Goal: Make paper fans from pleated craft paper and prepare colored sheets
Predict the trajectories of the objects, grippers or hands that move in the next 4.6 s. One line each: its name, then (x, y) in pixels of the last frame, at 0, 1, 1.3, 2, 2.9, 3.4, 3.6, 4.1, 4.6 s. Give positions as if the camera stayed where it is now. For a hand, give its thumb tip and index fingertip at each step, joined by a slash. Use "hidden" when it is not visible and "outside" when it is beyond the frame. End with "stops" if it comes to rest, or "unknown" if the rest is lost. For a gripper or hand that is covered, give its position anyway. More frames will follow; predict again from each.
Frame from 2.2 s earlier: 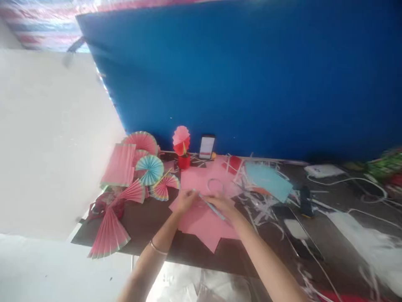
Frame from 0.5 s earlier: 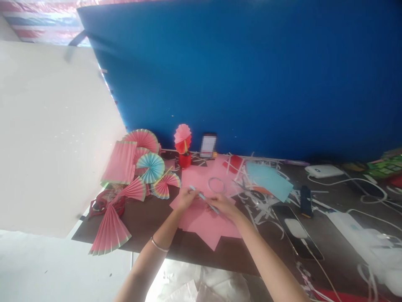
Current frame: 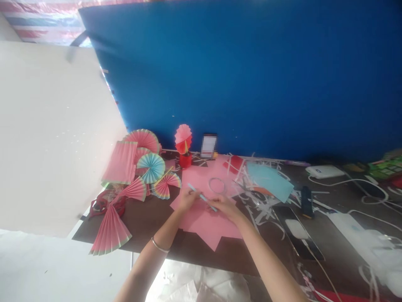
light blue paper strip: (202, 197) (197, 193) (197, 193) (199, 192) (195, 198) (210, 199) (212, 199) (212, 202) (209, 199)
yellow paper strip: hidden hidden hidden hidden hidden hidden hidden (183, 180) (205, 193)
left hand: (201, 190)/(202, 193) (193, 184)/(196, 185) (189, 181)/(193, 182) (193, 183)/(197, 183) (180, 178)/(185, 179) (172, 172)/(173, 172) (174, 171)/(174, 175) (186, 174)/(185, 173) (202, 195)/(203, 191)
right hand: (206, 200)/(206, 205) (206, 201)/(205, 208) (206, 201)/(209, 210) (210, 202)/(209, 210) (208, 209)/(205, 216) (223, 212)/(219, 206) (225, 212)/(220, 207) (223, 212)/(219, 207) (211, 191)/(208, 189)

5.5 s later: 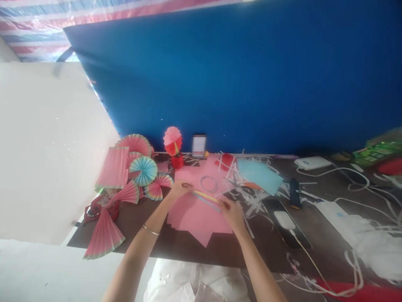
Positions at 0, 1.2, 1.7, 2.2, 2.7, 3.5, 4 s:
thin roll of tape: (209, 184) (207, 179) (191, 193) (191, 187) (189, 186) (192, 180) hidden
left hand: (194, 189)/(193, 185) (191, 191)/(193, 187) (197, 199)/(192, 187) (195, 195)/(197, 187) (193, 196)/(198, 197) (195, 197)/(196, 185) unknown
right hand: (219, 200)/(218, 203) (211, 178)/(208, 180) (199, 184)/(196, 186) (197, 184)/(195, 183) (200, 186)/(195, 185) (217, 161)/(215, 167) (222, 174)/(219, 179)

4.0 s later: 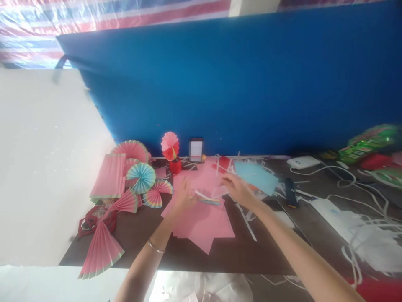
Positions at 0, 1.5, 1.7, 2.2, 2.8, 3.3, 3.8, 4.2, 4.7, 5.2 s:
thin roll of tape: hidden (195, 176) (194, 179) (189, 176) (201, 183) stops
small pink pleated paper fan: (157, 193) (157, 193) (157, 193) (157, 193) (162, 192) (168, 190) (195, 188) (196, 189) (194, 186) (194, 186)
strip of white tape: hidden hidden hidden (224, 201) (226, 204) (222, 207) (208, 199) (198, 193) hidden hidden
right hand: (222, 178)/(219, 183) (211, 188)/(208, 190) (212, 190)/(208, 193) (224, 194)/(216, 195) (237, 201)/(237, 201) (226, 208)/(226, 208) (212, 203)/(213, 201) (204, 200)/(203, 199) (196, 188)/(195, 190) (196, 187)/(196, 185)

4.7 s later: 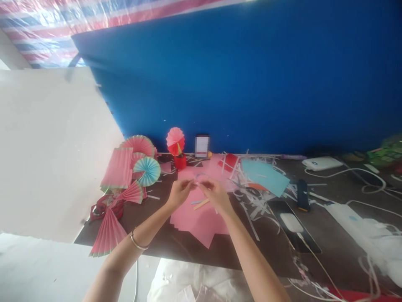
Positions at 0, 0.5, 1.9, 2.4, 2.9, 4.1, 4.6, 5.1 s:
small pink pleated paper fan: (196, 181) (196, 181) (193, 177) (190, 176) (191, 177) (191, 186) (191, 184) (191, 193)
left hand: (194, 182)/(196, 182) (196, 183)/(198, 182) (188, 177)/(192, 179) (186, 180)/(191, 179) (188, 183)/(192, 181) (193, 190)/(191, 187) (193, 187)/(191, 183) (188, 189)/(186, 187)

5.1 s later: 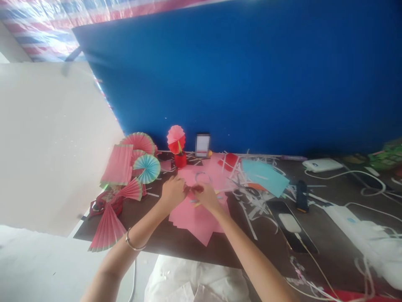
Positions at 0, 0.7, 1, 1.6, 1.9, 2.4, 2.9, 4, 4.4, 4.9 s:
left hand: (187, 187)/(185, 186) (182, 204)/(186, 201) (186, 202)/(187, 202) (188, 204)/(190, 204) (188, 205)/(190, 207) (190, 207)/(191, 209) (192, 198)/(192, 197) stops

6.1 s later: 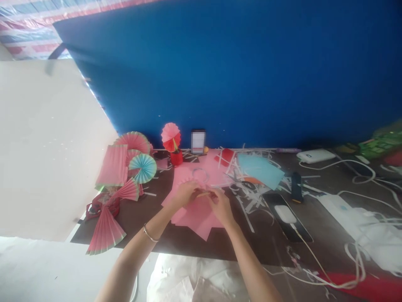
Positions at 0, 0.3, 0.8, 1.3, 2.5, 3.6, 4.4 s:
small pink pleated paper fan: (201, 191) (203, 189) (205, 190) (204, 190) (190, 190) (174, 177) (174, 177)
left hand: (203, 192)/(203, 192) (202, 189)/(203, 188) (201, 195)/(207, 188) (205, 192)/(206, 194) (200, 186)/(202, 189) (172, 186)/(176, 183) (167, 184)/(171, 182)
right hand: (209, 195)/(206, 191) (209, 193)/(208, 190) (209, 192)/(211, 189) (209, 193)/(210, 190) (234, 189)/(233, 188) unknown

